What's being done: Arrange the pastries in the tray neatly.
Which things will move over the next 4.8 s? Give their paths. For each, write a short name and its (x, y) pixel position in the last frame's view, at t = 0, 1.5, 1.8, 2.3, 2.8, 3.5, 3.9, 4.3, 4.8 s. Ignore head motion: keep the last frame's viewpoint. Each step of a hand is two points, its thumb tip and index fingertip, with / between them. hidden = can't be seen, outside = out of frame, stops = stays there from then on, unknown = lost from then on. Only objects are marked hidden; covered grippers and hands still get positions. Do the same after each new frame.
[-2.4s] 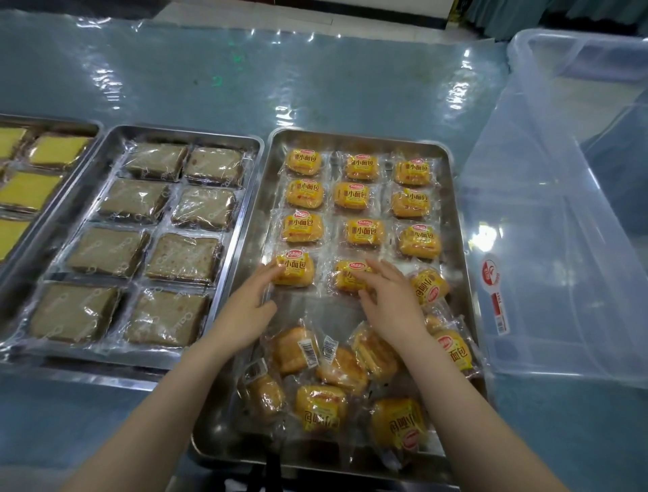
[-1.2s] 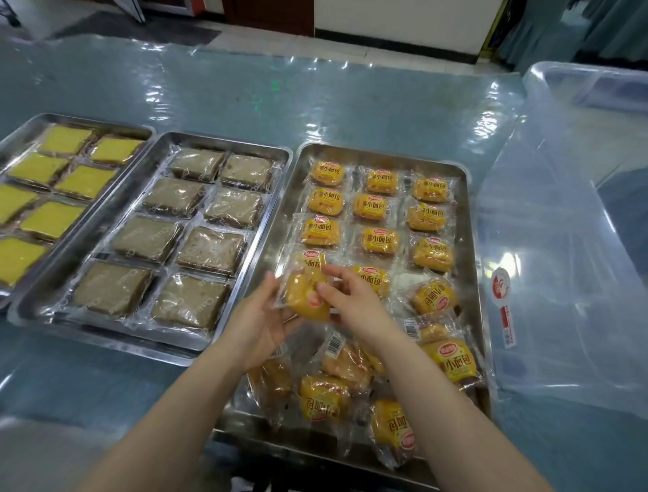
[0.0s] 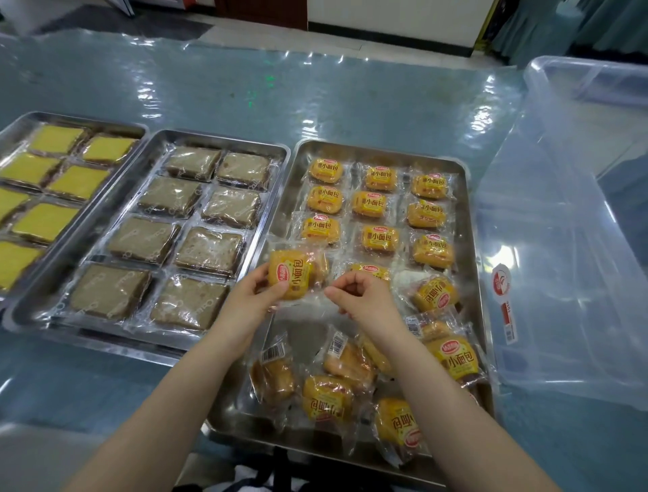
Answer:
wrapped yellow bun: (294, 272) (314, 300) (299, 304) stops
wrapped yellow bun: (434, 295) (424, 300) (425, 279) (422, 281) (420, 284) (421, 281) (427, 278) stops
left hand: (286, 285)/(285, 265) (328, 309)/(327, 265) (325, 309)/(328, 266) (325, 309)/(327, 265) (346, 289)/(358, 256) (371, 309)/(388, 271) (374, 304)/(389, 268) (376, 289)/(384, 250) (390, 269)/(392, 232)
right hand: (325, 290)/(332, 288) (407, 306)/(412, 272) (415, 278)/(424, 276) (431, 282)/(461, 259) (423, 294)/(431, 279) (410, 291)/(428, 253) (407, 304)/(419, 268) (412, 280)/(422, 250) (408, 254)/(414, 229)

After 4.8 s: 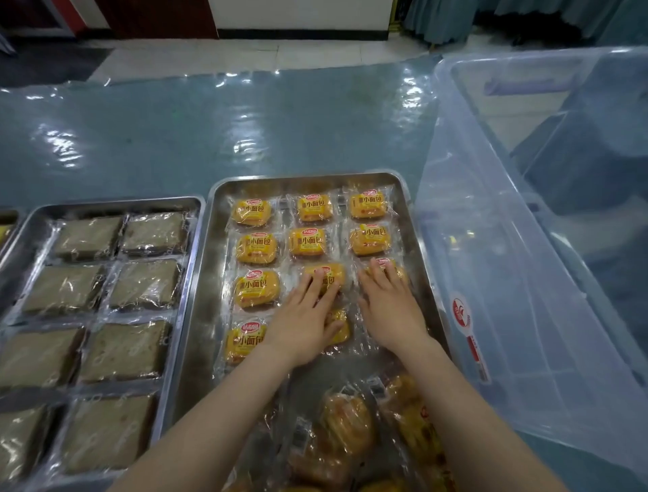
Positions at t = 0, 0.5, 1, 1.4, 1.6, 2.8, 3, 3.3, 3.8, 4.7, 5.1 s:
wrapped yellow bun: (347, 422) (347, 422) (347, 422) (349, 424) (341, 423) (317, 405) (324, 406) (341, 386) (322, 366) (323, 398) (321, 406)
wrapped yellow bun: (402, 390) (402, 390) (402, 390) (394, 401) (407, 389) hidden hidden hidden hidden (404, 377) (404, 377)
wrapped yellow bun: (319, 459) (319, 459) (319, 459) (319, 459) (319, 459) (319, 459) (319, 459) (319, 459) (319, 459) (319, 459) (304, 464)
left hand: (343, 317)/(336, 275) (324, 354)/(318, 305) (294, 424)/(299, 371) (327, 418)/(346, 400) (322, 420)/(325, 414) (289, 353)/(289, 378) (283, 351)/(284, 371) (288, 358)/(291, 362) (292, 365)/(278, 376) (211, 412)/(207, 404) (239, 485)/(233, 453)
right hand: (359, 292)/(360, 262) (390, 347)/(381, 318) (392, 429)/(399, 391) (377, 427)/(392, 379) (393, 395)/(409, 378) (357, 376)/(358, 354) (338, 393)/(343, 376) (359, 376)/(364, 359) (339, 384)/(346, 355) (314, 374)/(309, 358) (289, 458)/(296, 421)

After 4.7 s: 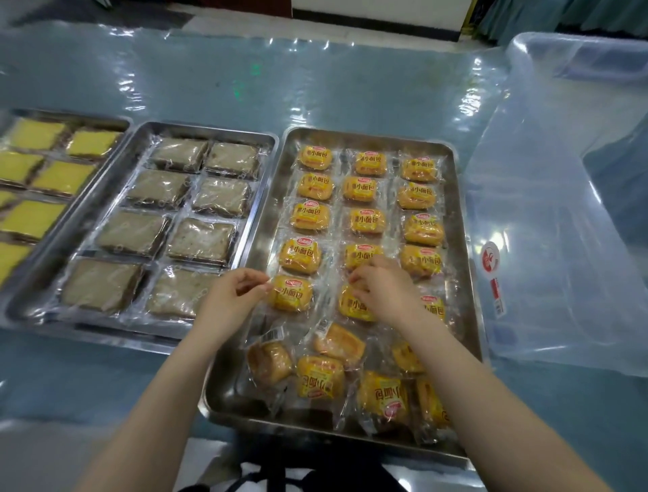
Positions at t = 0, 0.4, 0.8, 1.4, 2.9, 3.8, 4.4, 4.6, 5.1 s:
wrapped yellow bun: (269, 363) (267, 365) (263, 363) (273, 344) (256, 356) (283, 349) (264, 359) stops
wrapped yellow bun: (320, 377) (320, 377) (320, 377) (320, 377) (322, 382) (362, 323) (322, 334) (302, 338) (278, 348)
wrapped yellow bun: (339, 344) (332, 349) (335, 346) hidden (340, 363) stops
left hand: (271, 286)/(270, 279) (283, 343)/(281, 322) (279, 355)/(278, 317) (263, 315)/(268, 299) (253, 340)/(250, 296) (295, 355)/(300, 311) (296, 324)/(296, 314) (272, 326)/(271, 319) (258, 338)/(250, 316)
right hand: (352, 286)/(349, 275) (323, 338)/(331, 317) (334, 351)/(335, 319) (287, 334)/(310, 292) (309, 390)/(320, 346) (350, 328)/(359, 293) (310, 342)/(312, 296) (296, 360)/(301, 299) (296, 305)/(302, 304)

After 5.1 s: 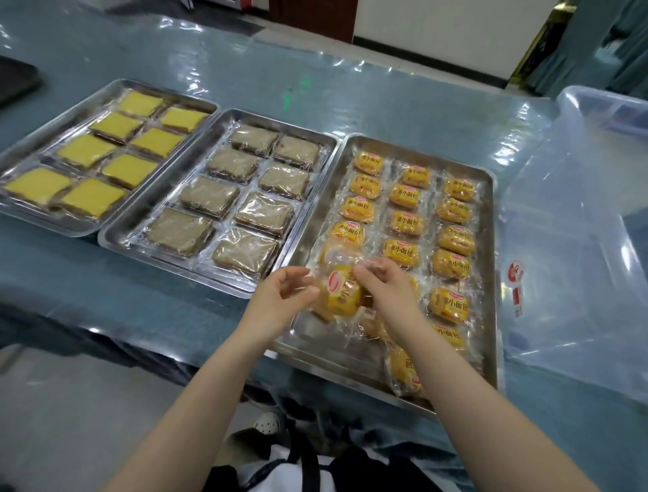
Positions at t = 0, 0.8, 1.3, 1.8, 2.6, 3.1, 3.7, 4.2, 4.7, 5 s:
wrapped yellow bun: (341, 290) (304, 329) (319, 329) (330, 339) stops
wrapped yellow bun: (373, 324) (373, 324) (376, 320) (383, 303) (396, 299) (408, 301) (396, 293) (418, 311) (427, 311) (435, 319)
wrapped yellow bun: (448, 338) (448, 338) (448, 338) (448, 338) (448, 338) (448, 338) (440, 339) (471, 327) (456, 324) (447, 332)
left hand: (316, 289)/(310, 272) (295, 308)/(288, 299) (339, 345)/(345, 294) (346, 319)/(342, 275) (365, 290)/(362, 275) (378, 295)/(381, 289) (353, 288)/(354, 290) (379, 305)/(380, 282) (391, 309)/(401, 279) (411, 340)/(426, 307)
right hand: (351, 270)/(355, 270) (321, 316)/(325, 309) (365, 347)/(371, 301) (393, 301)/(387, 283) (402, 302)/(405, 289) (414, 300)/(414, 301) (416, 356)/(427, 322) (472, 338)/(471, 317) (461, 336)/(474, 309) (436, 336)/(443, 312)

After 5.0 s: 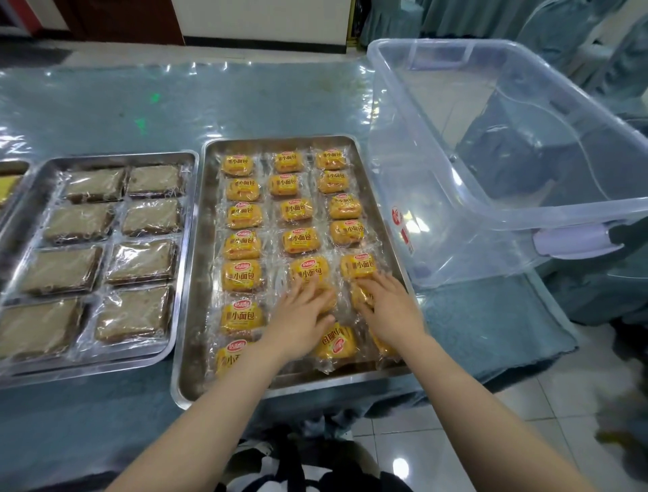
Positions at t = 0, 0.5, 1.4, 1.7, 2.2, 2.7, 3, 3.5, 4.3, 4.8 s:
wrapped yellow bun: (336, 343) (337, 351) (314, 336) (296, 314) (296, 309) (300, 307) (300, 306) (316, 318) (327, 310) (326, 314)
wrapped yellow bun: (382, 341) (386, 340) (382, 341) (363, 331) (373, 350) (369, 338) (365, 341) (371, 343) stops
left hand: (336, 316)/(338, 281) (342, 348)/(343, 321) (302, 317)/(313, 307) (283, 299)/(290, 291) (280, 296)/(286, 287) (283, 297)/(287, 286) (284, 297)/(289, 285) (302, 304)/(317, 299) (298, 331)/(338, 300) (302, 320)/(295, 302)
right hand: (358, 300)/(356, 276) (405, 318)/(387, 315) (397, 315)/(386, 323) (381, 314)/(370, 316) (378, 356)/(372, 333) (370, 336)/(368, 325) (362, 345)/(353, 321) (330, 309)/(337, 287) (345, 296)/(342, 276) (334, 306)/(323, 296)

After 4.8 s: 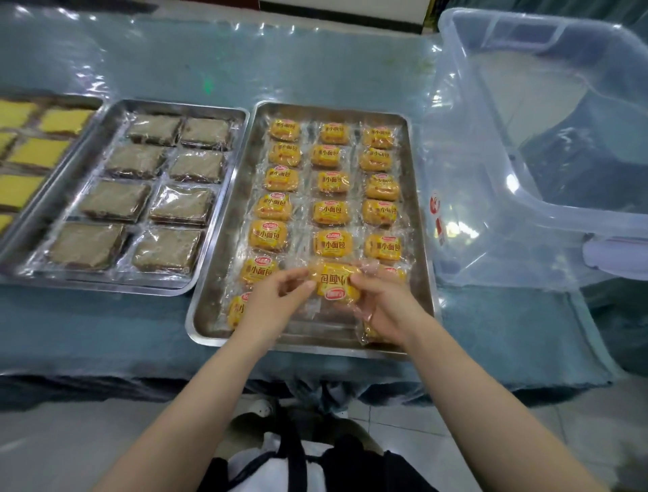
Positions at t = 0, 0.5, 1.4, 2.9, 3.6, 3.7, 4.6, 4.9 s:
wrapped yellow bun: (240, 309) (240, 309) (257, 311) (256, 318) stops
wrapped yellow bun: (336, 282) (323, 263) (320, 312) (319, 325) stops
left hand: (313, 285)/(310, 267) (304, 284)/(294, 289) (248, 290)/(255, 278) (284, 310)/(286, 254) (283, 240)/(285, 205) (287, 227)/(288, 195) (297, 220)/(288, 188) (296, 223)/(283, 185)
right hand: (347, 278)/(339, 267) (343, 269)/(336, 260) (311, 310)/(304, 278) (298, 303)/(312, 250) (320, 245)/(322, 221) (323, 235)/(323, 214) (316, 223)/(320, 198) (314, 225)/(329, 196)

